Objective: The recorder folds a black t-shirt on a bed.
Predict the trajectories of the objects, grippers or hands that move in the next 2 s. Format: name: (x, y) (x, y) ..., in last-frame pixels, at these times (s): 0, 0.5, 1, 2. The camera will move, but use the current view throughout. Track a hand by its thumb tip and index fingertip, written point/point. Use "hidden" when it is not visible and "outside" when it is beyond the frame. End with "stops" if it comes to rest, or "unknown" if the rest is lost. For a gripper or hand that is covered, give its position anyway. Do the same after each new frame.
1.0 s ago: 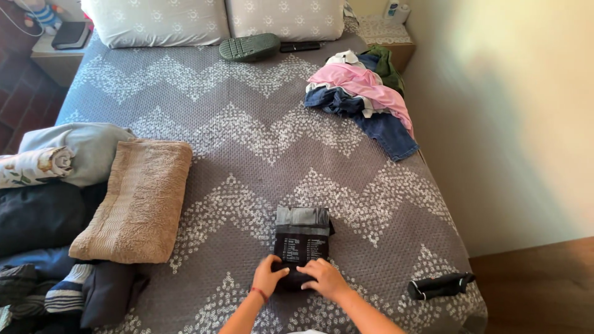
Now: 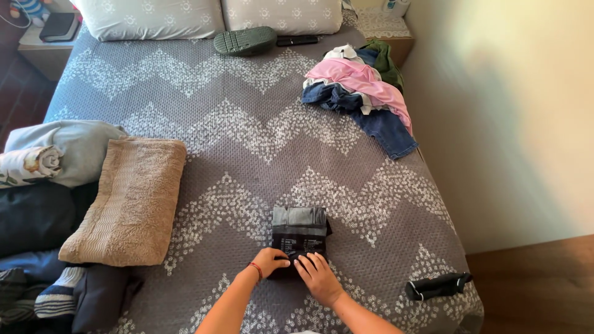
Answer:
left hand: (288, 264)/(287, 258) (291, 271)/(288, 244) (288, 252)/(288, 237) (297, 256)/(300, 224)
right hand: (306, 276)/(296, 260) (303, 252)/(297, 238) (304, 257)/(304, 230) (304, 246)/(310, 236)

